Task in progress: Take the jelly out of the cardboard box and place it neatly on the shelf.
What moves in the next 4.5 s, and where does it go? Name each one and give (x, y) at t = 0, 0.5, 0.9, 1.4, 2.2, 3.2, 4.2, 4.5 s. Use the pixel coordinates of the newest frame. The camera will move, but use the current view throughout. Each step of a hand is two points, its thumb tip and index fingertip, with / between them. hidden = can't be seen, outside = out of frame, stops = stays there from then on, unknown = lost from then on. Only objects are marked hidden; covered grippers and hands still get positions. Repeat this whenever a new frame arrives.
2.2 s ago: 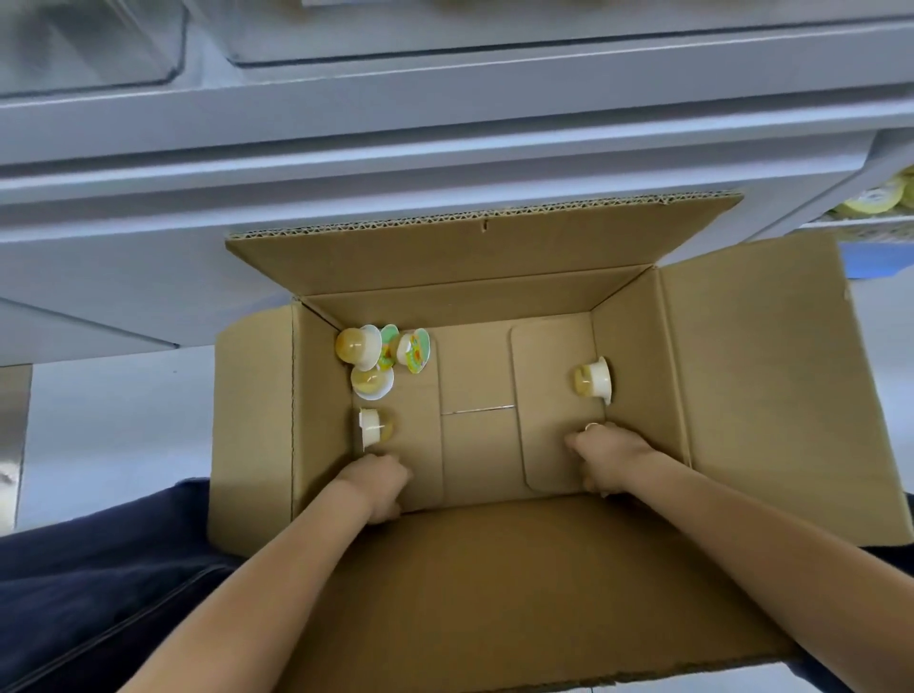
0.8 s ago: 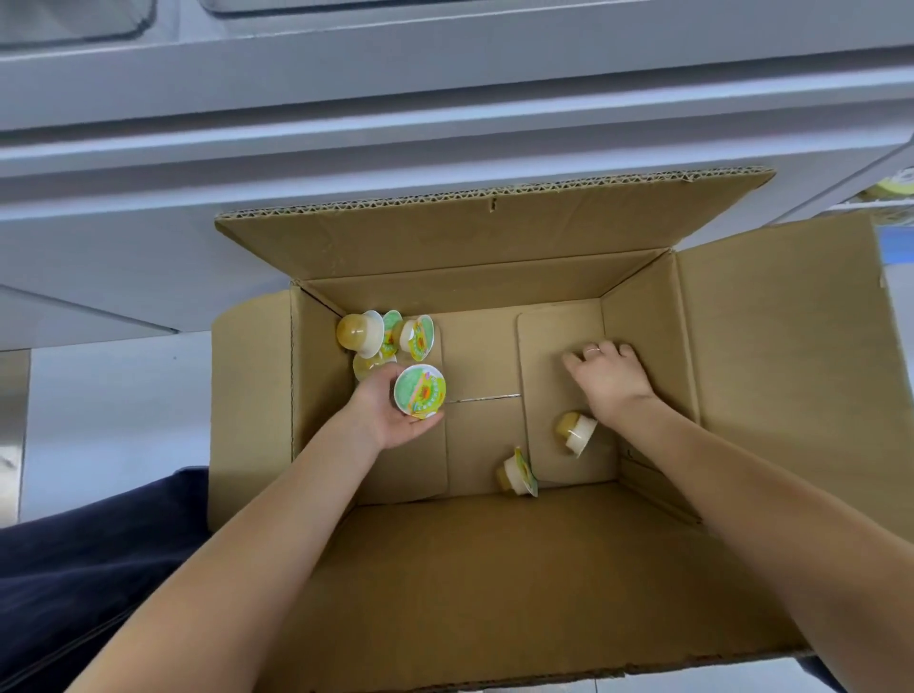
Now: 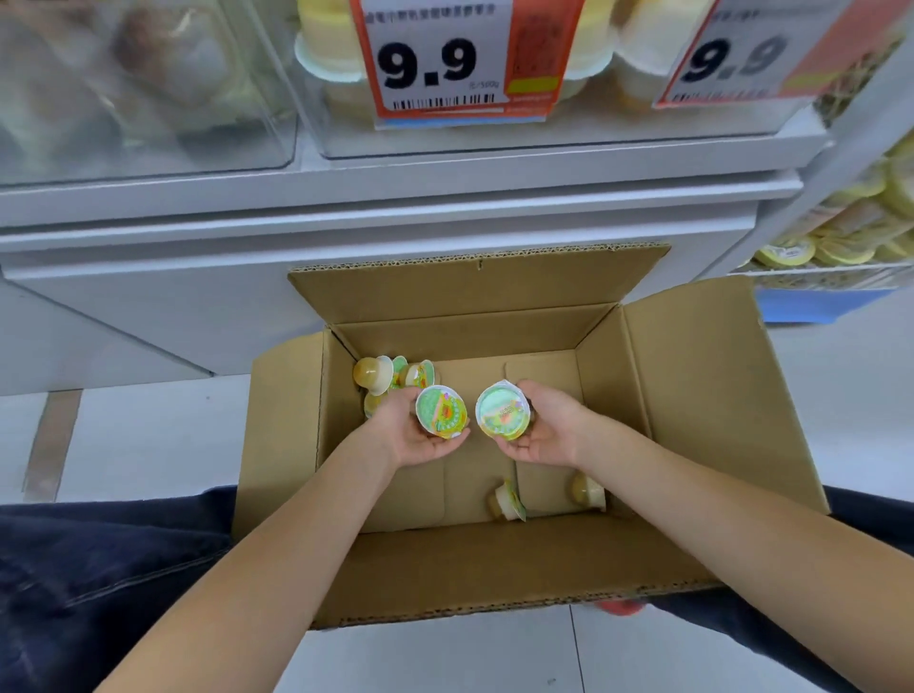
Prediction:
yellow jelly cup with green lid: (441, 412) (460, 288) (489, 224) (479, 120) hidden hidden hidden hidden
yellow jelly cup with green lid: (503, 410) (558, 284) (581, 159) (582, 57) outside outside hidden hidden
yellow jelly cup with green lid: (587, 492) (587, 492) (587, 492) (587, 492) hidden hidden (573, 463) (575, 430)
left hand: (430, 392)/(456, 402) (464, 262)/(502, 280) (492, 179)/(546, 201) outside/(567, 81) (416, 96)/(398, 40) (431, 110)/(387, 39) (501, 505)/(506, 468) (505, 512)/(510, 480)
right hand: (500, 393)/(492, 405) (553, 251)/(520, 268) (598, 96)/(542, 128) (526, 126)/outside outside outside (593, 484)/(560, 468) (584, 490)/(553, 468)

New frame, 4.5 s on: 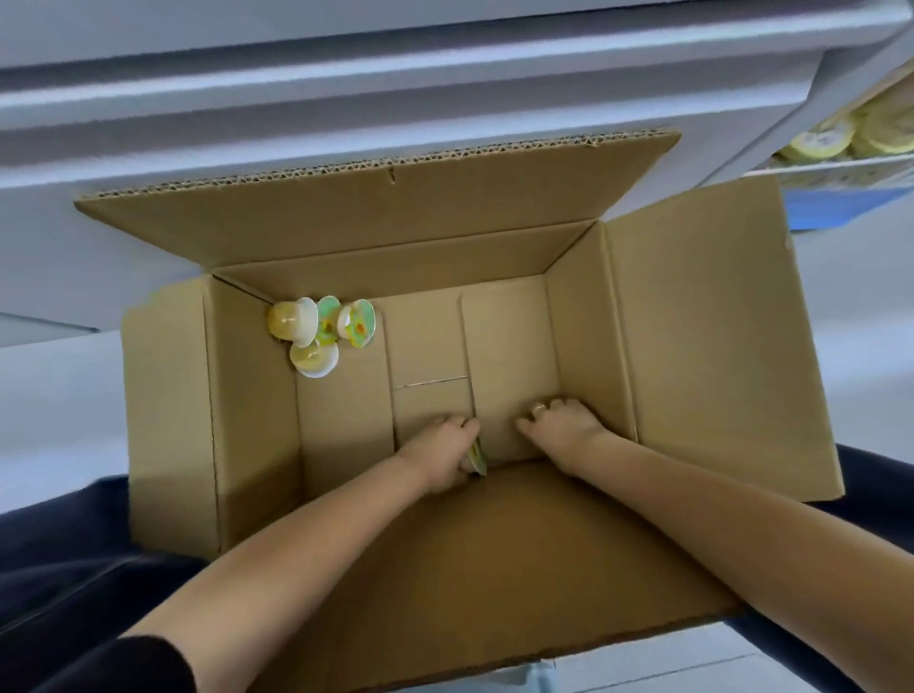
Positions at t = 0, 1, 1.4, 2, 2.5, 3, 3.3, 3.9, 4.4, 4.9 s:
yellow jelly cup with green lid: (356, 323) (356, 323) (356, 323) (356, 323) (356, 323) (356, 323) (356, 323) (356, 323) (356, 323) (356, 349)

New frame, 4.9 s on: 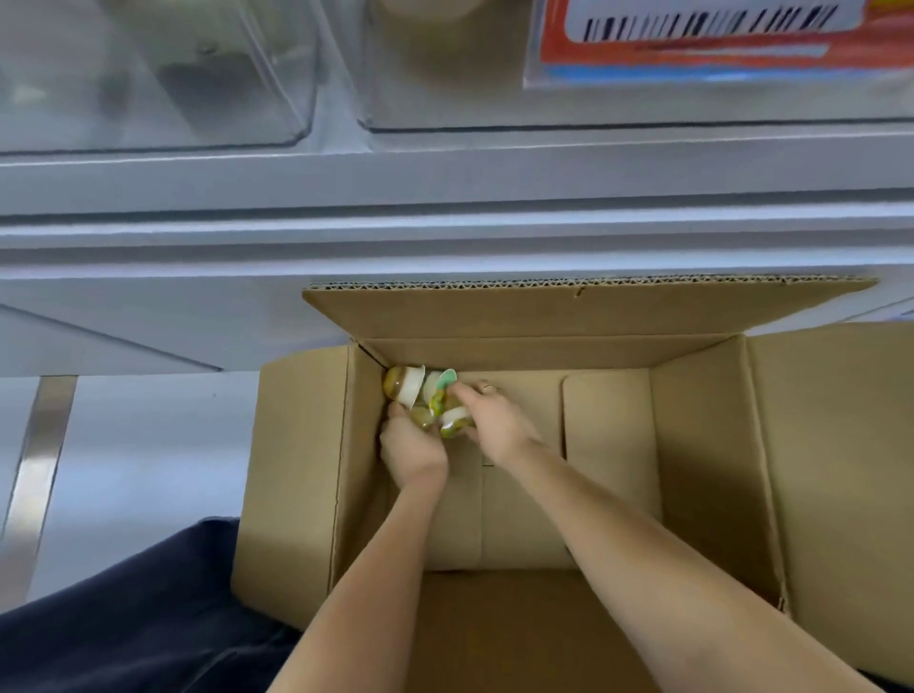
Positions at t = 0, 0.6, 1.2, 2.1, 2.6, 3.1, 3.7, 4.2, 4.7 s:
yellow jelly cup with green lid: (421, 419) (504, 429) hidden hidden hidden hidden hidden hidden hidden
yellow jelly cup with green lid: (456, 420) (570, 430) hidden hidden hidden hidden hidden hidden hidden
yellow jelly cup with green lid: (404, 384) (404, 384) (404, 384) (404, 384) (404, 384) (404, 384) hidden hidden (430, 439)
yellow jelly cup with green lid: (440, 387) (440, 387) (440, 387) (440, 387) (440, 387) (440, 387) (449, 402) (451, 434) (454, 458)
left hand: (429, 424)/(414, 412) (508, 424)/(531, 408) unknown
right hand: (472, 424)/(449, 388) (562, 452)/(563, 404) unknown

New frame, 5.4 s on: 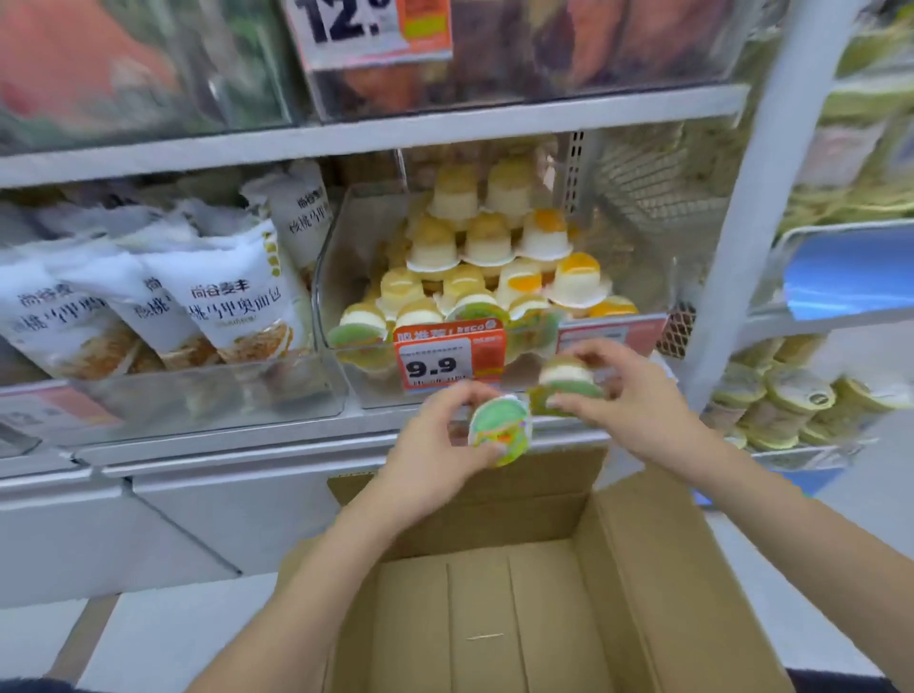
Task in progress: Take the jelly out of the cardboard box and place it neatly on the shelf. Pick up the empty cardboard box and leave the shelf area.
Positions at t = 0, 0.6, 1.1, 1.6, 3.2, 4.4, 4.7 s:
open cardboard box: (486, 607) (486, 607) (486, 607) (486, 607) (474, 635) outside outside
yellow jelly cup with green lid: (500, 427) (604, 290) (595, 294) (591, 291) (581, 296) stops
yellow jelly cup with green lid: (567, 383) (641, 294) (639, 293) (638, 294) (625, 292) stops
left hand: (508, 443)/(511, 400) (591, 305)/(608, 271) (572, 299)/(601, 265) (584, 308)/(591, 253) (296, 683)/(244, 583) (559, 623)/(566, 522) (766, 597)/(777, 493)
right hand: (545, 401)/(559, 359) (622, 297)/(610, 257) (635, 294)/(616, 251) (638, 306)/(622, 253) (653, 600)/(639, 533) outside outside

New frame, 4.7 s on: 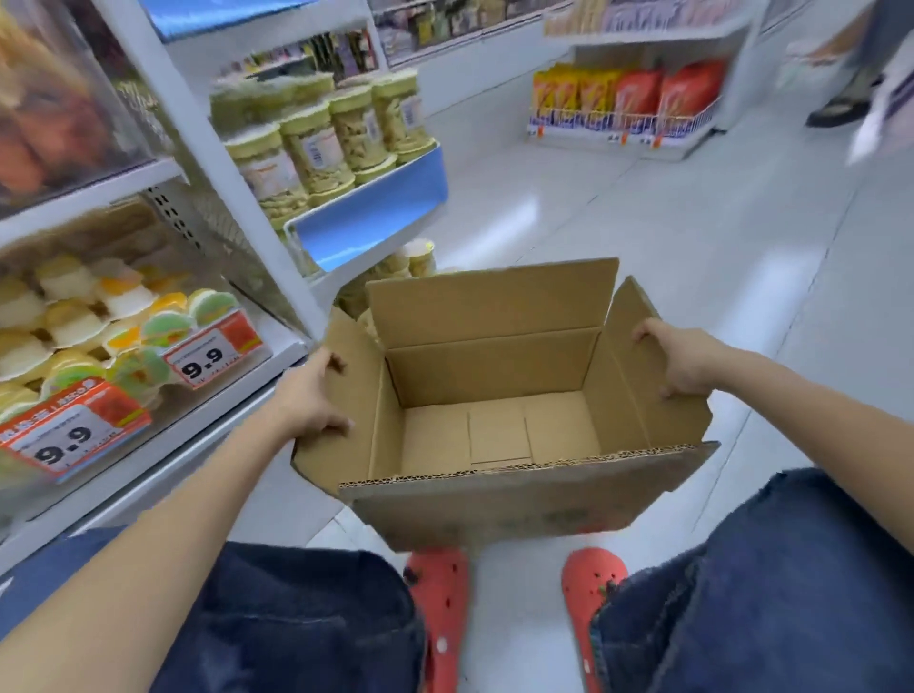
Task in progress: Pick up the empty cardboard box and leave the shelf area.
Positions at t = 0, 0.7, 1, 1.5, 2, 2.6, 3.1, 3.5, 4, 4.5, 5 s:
open cardboard box: (500, 421) (570, 329) (582, 257) outside outside outside outside outside outside outside (180, 29)
left hand: (357, 430)/(343, 373) (465, 340)/(461, 296) (462, 265)/(458, 233) outside outside outside outside outside outside outside (166, 35)/(134, 31)
right hand: (656, 398)/(634, 339) (686, 342)/(680, 319) (727, 267)/(711, 242) outside outside outside outside outside outside outside (200, 25)/(180, 26)

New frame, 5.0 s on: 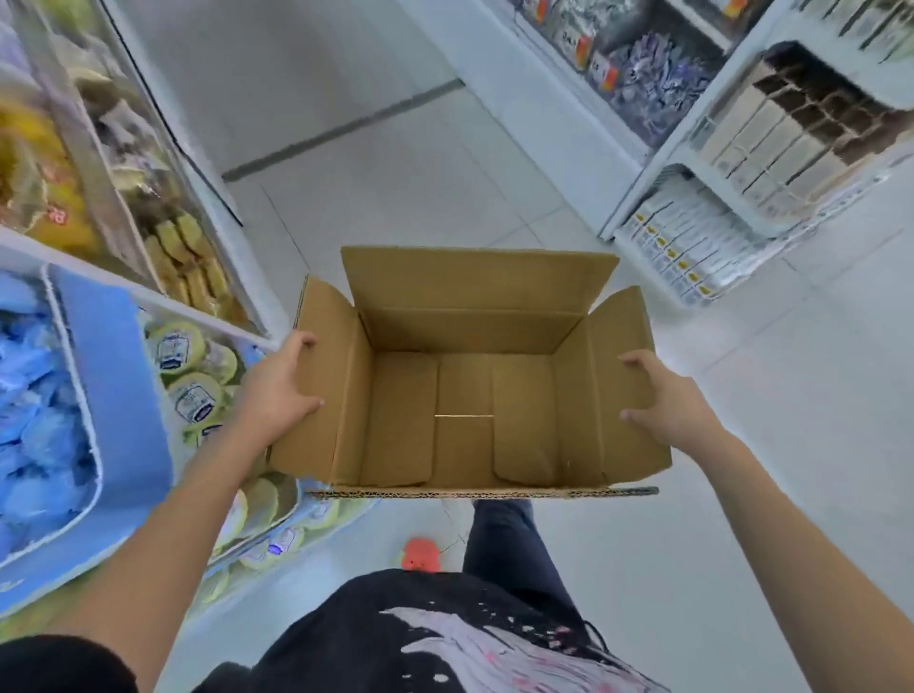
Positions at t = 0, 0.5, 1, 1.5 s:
open cardboard box: (466, 397) (432, 303) (410, 342) (403, 343)
left hand: (326, 398)/(319, 339) (359, 353)/(337, 326) (358, 389)/(338, 369) (348, 397)/(329, 373)
right hand: (621, 413)/(619, 361) (524, 287)/(511, 259) (480, 314)/(464, 295) (471, 319)/(457, 299)

